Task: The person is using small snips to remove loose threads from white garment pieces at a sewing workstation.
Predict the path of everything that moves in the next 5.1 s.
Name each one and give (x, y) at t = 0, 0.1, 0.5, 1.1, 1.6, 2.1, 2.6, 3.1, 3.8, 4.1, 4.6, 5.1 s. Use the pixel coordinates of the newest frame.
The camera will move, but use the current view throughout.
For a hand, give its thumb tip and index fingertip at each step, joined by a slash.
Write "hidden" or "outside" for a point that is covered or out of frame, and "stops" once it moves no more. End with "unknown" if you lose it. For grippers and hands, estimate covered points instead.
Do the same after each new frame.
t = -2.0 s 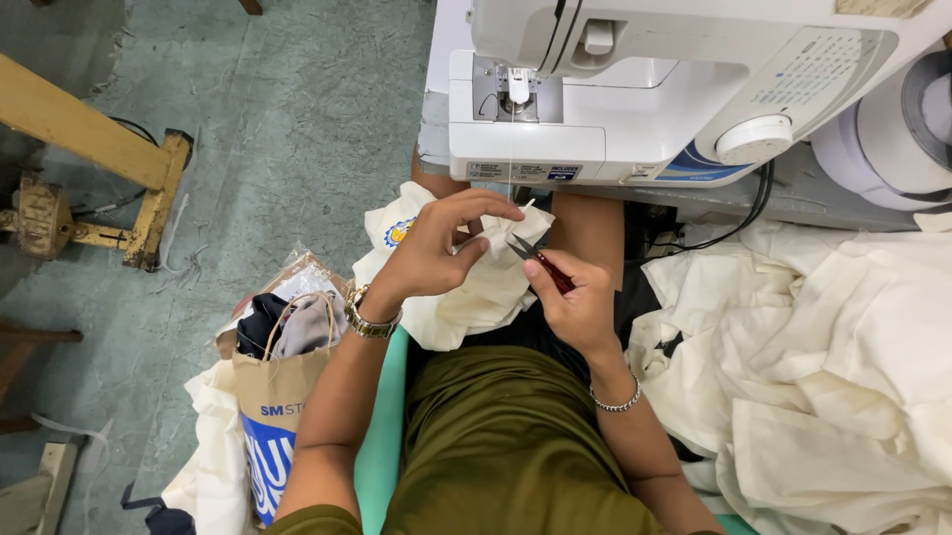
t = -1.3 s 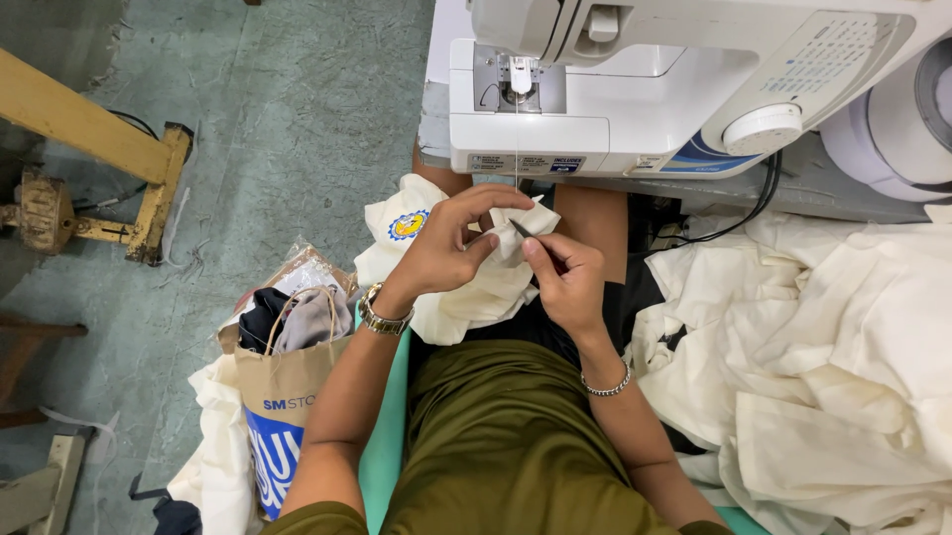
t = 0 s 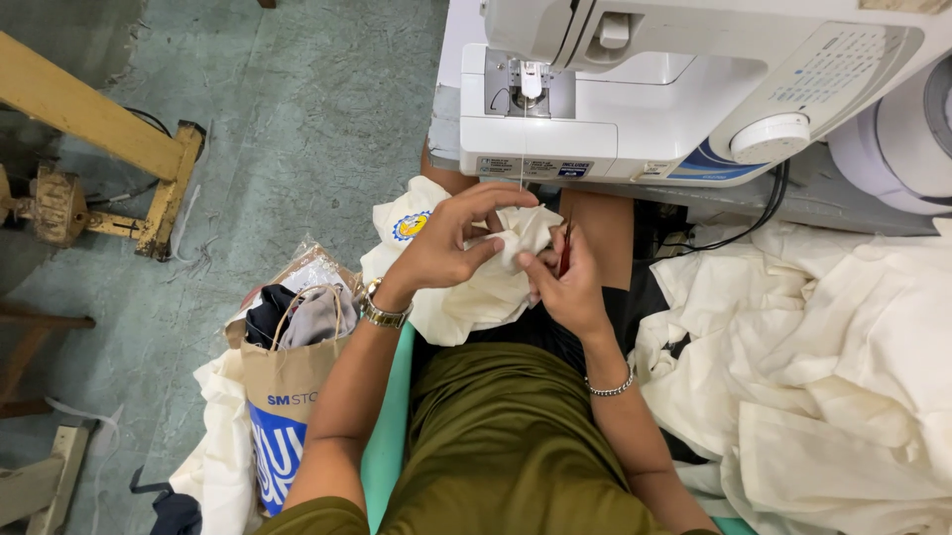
red-handled thread snips: (565, 250) (569, 255) (613, 289) (739, 393) (713, 372) (680, 353) (585, 323) (593, 321) (595, 314) (604, 322) (620, 344) hidden
white garment piece with blue and yellow logo: (458, 263) (462, 265) (482, 261) (532, 291) (521, 295) (511, 280) (498, 279) (498, 280) (498, 276) (496, 275) (509, 276) (604, 330)
left hand: (493, 237)/(529, 197) (491, 213)/(519, 169) (439, 48)/(406, 8) (609, 297)/(607, 332) (593, 344)/(610, 334) (582, 309)/(592, 300) (567, 297)/(572, 287) (564, 300)/(573, 290) (565, 299)/(573, 294) (561, 296)/(569, 293) (560, 342)/(552, 316) (507, 294)/(468, 293)
right hand: (518, 254)/(552, 250) (532, 261)/(557, 269) (570, 292)/(595, 302) (653, 342)/(721, 381) (626, 350)/(687, 386) (730, 381)/(675, 357) (594, 333)/(580, 331) (603, 322)/(581, 329) (602, 313)/(585, 328) (604, 321)/(589, 324) (584, 331)/(588, 342) outside

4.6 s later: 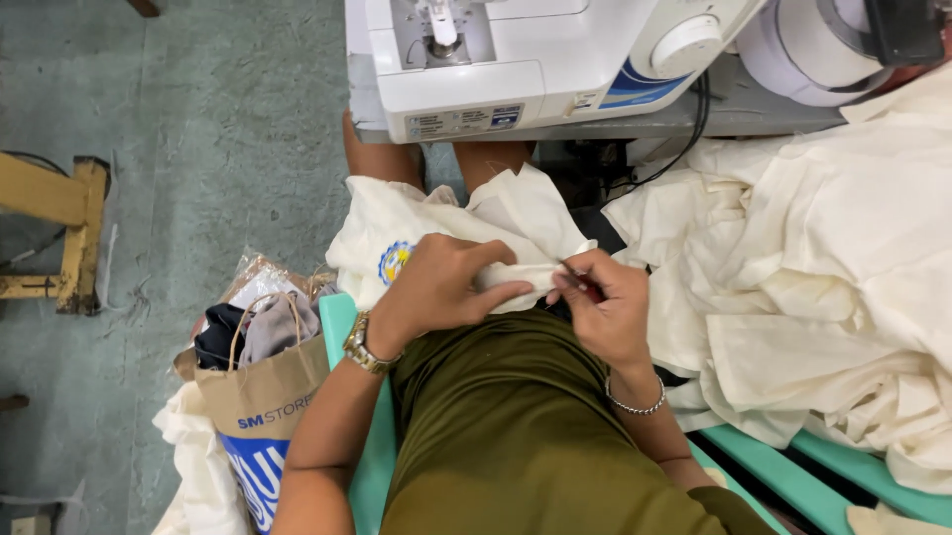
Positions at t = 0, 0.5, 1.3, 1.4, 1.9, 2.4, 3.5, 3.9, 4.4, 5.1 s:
red-handled thread snips: (583, 282) hidden hidden hidden (614, 203) (574, 251) (556, 260) (559, 245) (522, 263) (524, 264)
white garment piece with blue and yellow logo: (461, 238) (566, 273) (541, 270) (542, 258) (543, 264) (516, 271) (505, 285) (492, 279) stops
left hand: (525, 292)/(512, 268) (464, 257)/(423, 264) (512, 279)/(495, 296) (516, 280)/(500, 295) (495, 274)/(495, 276) (489, 261)/(496, 231) (499, 274)/(508, 250) (480, 240)/(488, 222) (474, 230)/(478, 234) (476, 230)/(480, 240)
right hand: (547, 277)/(552, 288) outside/(939, 304) (597, 245)/(585, 261) (537, 272)/(531, 297) (614, 195)/(597, 222) (585, 256)/(552, 245) (520, 256)/(520, 258) (581, 243)/(546, 249) (498, 259)/(515, 266) (503, 258)/(516, 271)

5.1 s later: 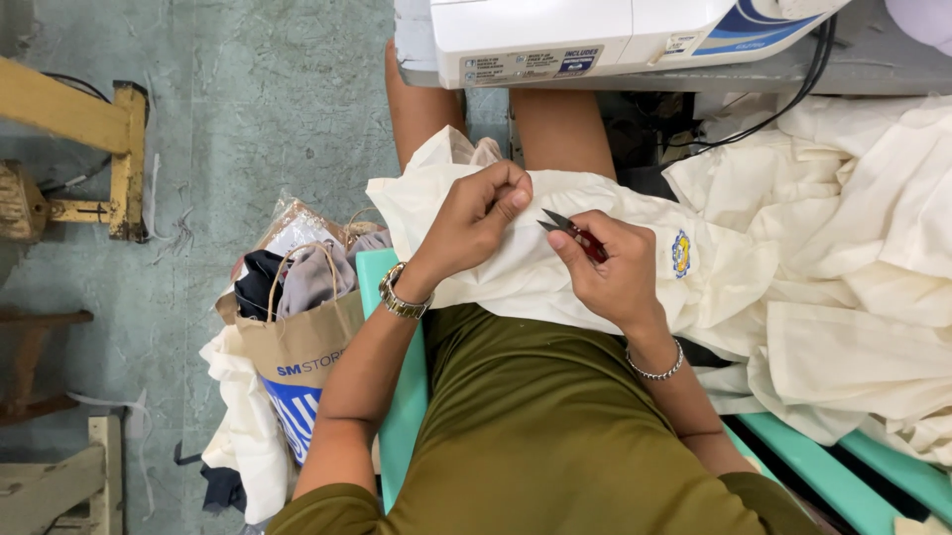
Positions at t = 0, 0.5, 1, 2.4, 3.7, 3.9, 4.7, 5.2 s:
red-handled thread snips: (576, 235) (588, 231) (590, 234) (613, 257) (593, 261) (582, 270) (600, 277) (609, 291)
white garment piece with blue and yellow logo: (535, 245) (547, 240) (551, 242) (552, 244) (546, 249) (556, 240) (560, 248) (554, 249)
left hand: (526, 193)/(529, 205) (538, 213)/(534, 189) (543, 225)/(539, 192) (528, 249)/(556, 255) (543, 235)/(557, 244) (561, 258)/(573, 252) (567, 250)/(568, 262) (564, 251)/(562, 259)
right hand: (553, 227)/(566, 241) (571, 216)/(567, 241) (572, 217)/(572, 245) (603, 252)/(591, 254) (575, 254)/(573, 254) (560, 261)/(560, 261) (574, 270)/(569, 274) (578, 284)/(574, 286)

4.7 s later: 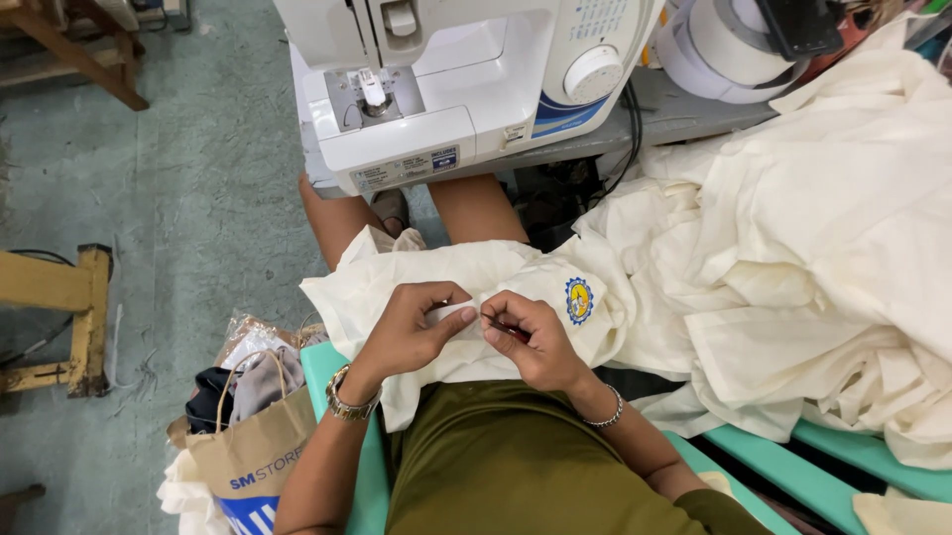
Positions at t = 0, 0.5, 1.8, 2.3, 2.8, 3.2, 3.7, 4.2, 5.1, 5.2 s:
red-handled thread snips: (509, 327) (520, 337) (547, 265) (549, 247) (486, 302) (488, 298) (496, 299) (488, 303) stops
white garment piece with blue and yellow logo: (469, 309) (460, 310) (459, 309) (433, 308) stops
left hand: (473, 309)/(477, 319) (468, 311)/(469, 317) (462, 295)/(467, 297) (403, 244)/(417, 245) (433, 283)/(441, 274) (441, 287)/(450, 279) (442, 289)/(453, 280) (446, 293)/(456, 289) (447, 292)/(464, 290) (438, 285)/(463, 291)
right hand: (485, 325)/(483, 330) (492, 337)/(491, 340) (527, 272)/(526, 269) (556, 244)/(538, 248) (485, 304)/(494, 277) (480, 299)/(492, 277) (491, 299)/(505, 281) (491, 302)/(499, 286) stops

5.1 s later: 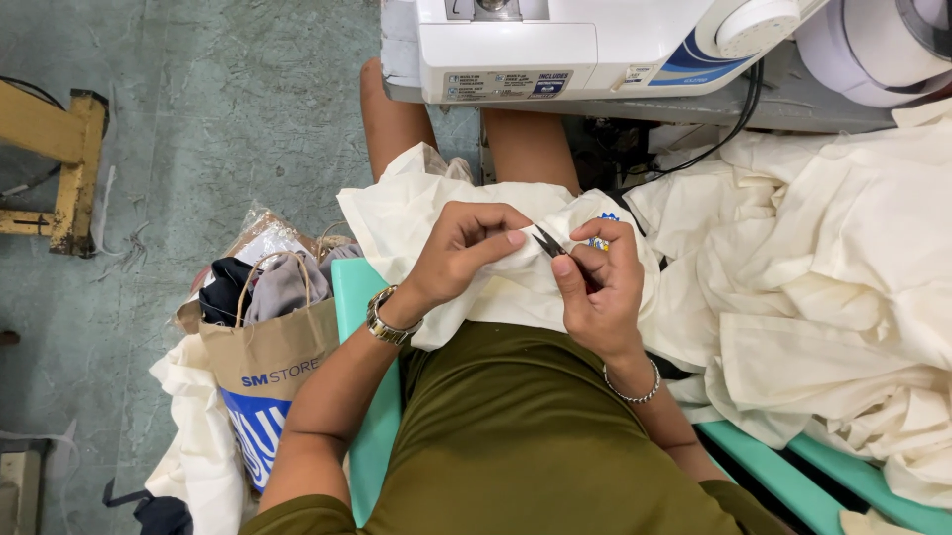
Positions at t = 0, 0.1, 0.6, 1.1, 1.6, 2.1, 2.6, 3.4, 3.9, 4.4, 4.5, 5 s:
red-handled thread snips: (562, 256) (563, 256) (557, 260) (519, 288) (516, 310) (597, 265) (576, 263) (568, 259) (575, 261) (570, 260) (570, 259) (566, 266)
white garment piece with blue and yellow logo: (497, 250) (497, 249) (504, 249) (504, 250) (506, 250) (493, 255) (508, 258) stops
left hand: (526, 233)/(543, 235) (518, 224)/(541, 236) (504, 196)/(539, 230) (499, 192)/(534, 239) (528, 225)/(528, 228) (482, 202)/(479, 234) (506, 213)/(507, 259) (523, 224)/(557, 232) (521, 231)/(552, 231) (521, 247)/(552, 241) (520, 249)/(550, 241) (522, 275)/(552, 249)
right hand: (564, 256)/(578, 240) (564, 255)/(578, 241) (552, 255)/(562, 236) (498, 293)/(501, 265) (502, 305)/(488, 285) (616, 285)/(563, 265) (565, 255)/(559, 263) (551, 254)/(555, 258) (570, 251)/(559, 266) (574, 246)/(555, 277) (574, 247)/(554, 277) (560, 251)/(550, 275)

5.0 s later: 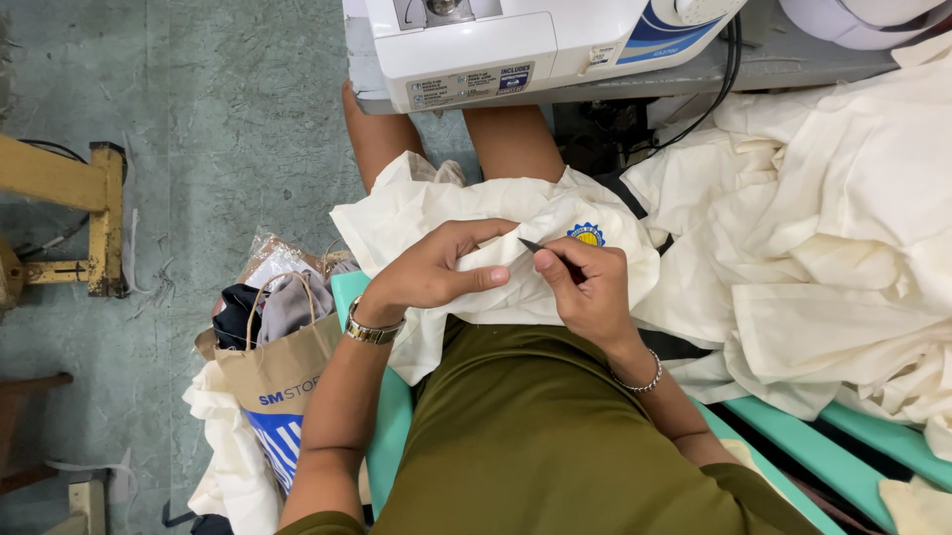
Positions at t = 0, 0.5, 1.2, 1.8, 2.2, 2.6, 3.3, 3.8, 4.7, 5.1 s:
red-handled thread snips: (547, 257) (550, 272) (491, 328) (539, 252) (533, 252) (527, 255) (549, 249) (549, 249) (523, 286) (529, 288)
white garment piece with blue and yellow logo: (491, 256) (493, 253) (480, 252) (461, 264) (482, 259) (491, 246) stops
left hand: (503, 271)/(533, 242) (503, 303)/(539, 232) (445, 212)/(470, 219) (462, 236)/(482, 233) (475, 247)/(491, 246) (487, 252)/(508, 250) (488, 243)/(512, 232) (494, 248)/(520, 231) (469, 207)/(526, 240) (500, 250)/(510, 231)
right hand: (538, 244)/(534, 268) (527, 259)/(536, 277) (473, 354)/(477, 326) (514, 261)/(527, 248) (510, 252)/(525, 247) (506, 254)/(517, 249) (527, 247)/(531, 251) (536, 241)/(532, 261) (499, 286)/(516, 285) (497, 305)/(513, 288)

